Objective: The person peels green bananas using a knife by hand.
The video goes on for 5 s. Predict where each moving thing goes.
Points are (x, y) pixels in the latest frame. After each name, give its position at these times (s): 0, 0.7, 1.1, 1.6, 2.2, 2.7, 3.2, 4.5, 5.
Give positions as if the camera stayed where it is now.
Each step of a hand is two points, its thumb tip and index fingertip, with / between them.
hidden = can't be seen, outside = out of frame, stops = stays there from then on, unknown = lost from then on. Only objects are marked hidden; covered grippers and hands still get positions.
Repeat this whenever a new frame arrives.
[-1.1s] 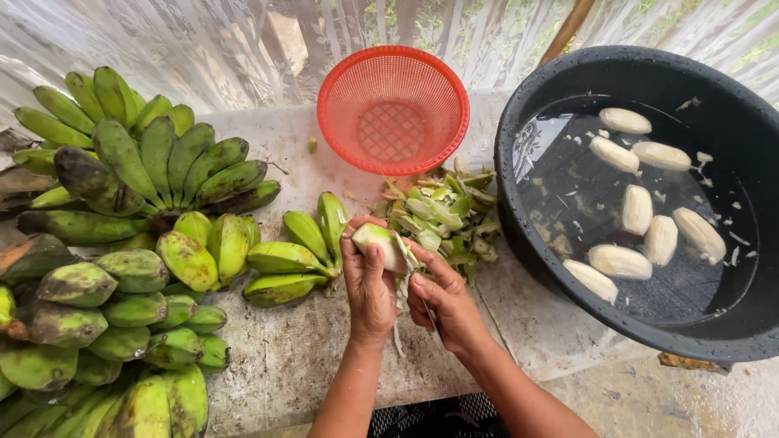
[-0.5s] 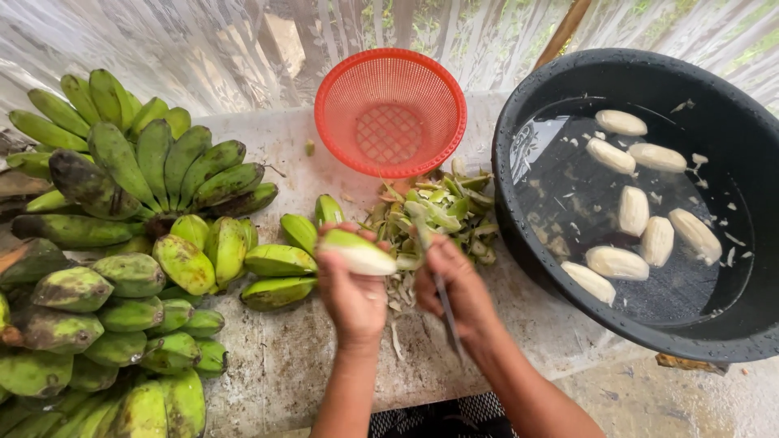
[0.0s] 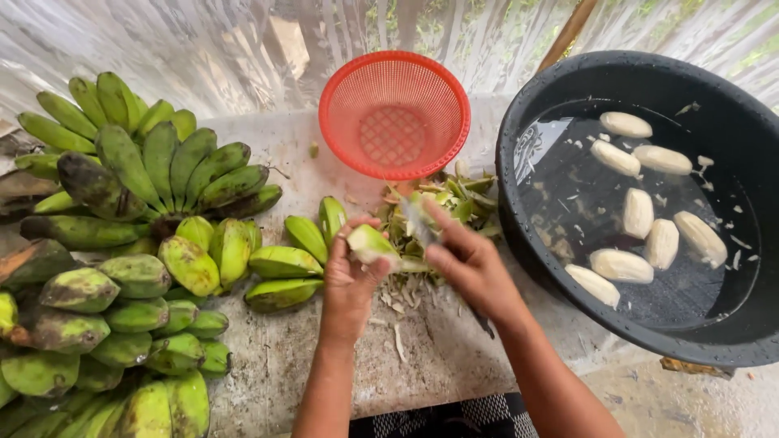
partly peeled green banana: (374, 248) (395, 257) (390, 261) (383, 244) (400, 262) (392, 262) (384, 251) (377, 241) (376, 245)
small knife with dark handle: (441, 253) (430, 292) (463, 279) (417, 278) (423, 277) (476, 282) (416, 300) (416, 266) (409, 274)
left hand: (387, 260)/(370, 222) (419, 273)/(395, 229) (413, 279)/(388, 237) (388, 265)/(374, 215) (413, 289)/(404, 234) (381, 263)/(387, 226) (364, 246)/(372, 223) (356, 244)/(354, 212) (365, 249)/(359, 218)
right hand: (424, 254)/(429, 207) (419, 285)/(407, 242) (444, 242)/(426, 226) (415, 292)/(414, 228) (424, 296)/(413, 238) (460, 250)/(445, 222) (410, 318)/(410, 251) (419, 284)/(418, 230) (412, 285)/(402, 251)

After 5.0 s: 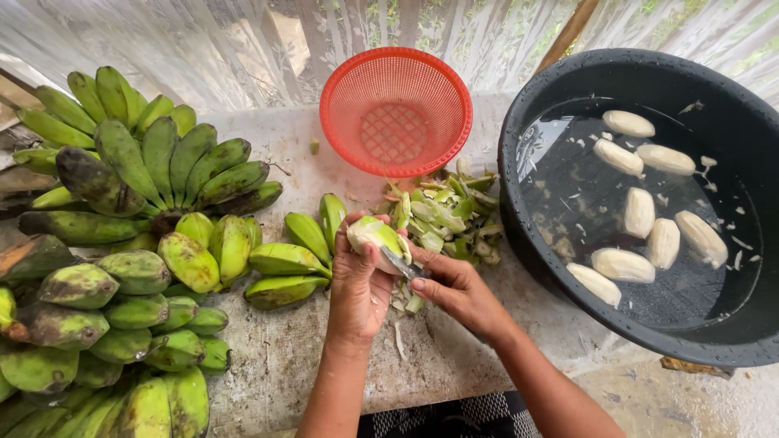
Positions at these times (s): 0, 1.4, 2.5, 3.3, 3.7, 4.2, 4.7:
partly peeled green banana: (377, 243) (393, 253) (351, 233) (376, 239) stops
small knife with dark handle: (410, 273) (430, 287) (477, 287) (410, 280) (413, 279) (412, 288) (413, 278)
left hand: (367, 247)/(360, 216) (409, 273)/(390, 234) (323, 226)/(340, 201) (347, 229)/(359, 208) (344, 234)/(353, 210) (340, 239)/(345, 214) (346, 236)/(350, 213)
right hand: (414, 283)/(403, 249) (419, 275)/(406, 240) (471, 264)/(456, 240) (407, 300)/(412, 228) (409, 298)/(408, 231) (410, 303)/(405, 245) (410, 297)/(404, 236)

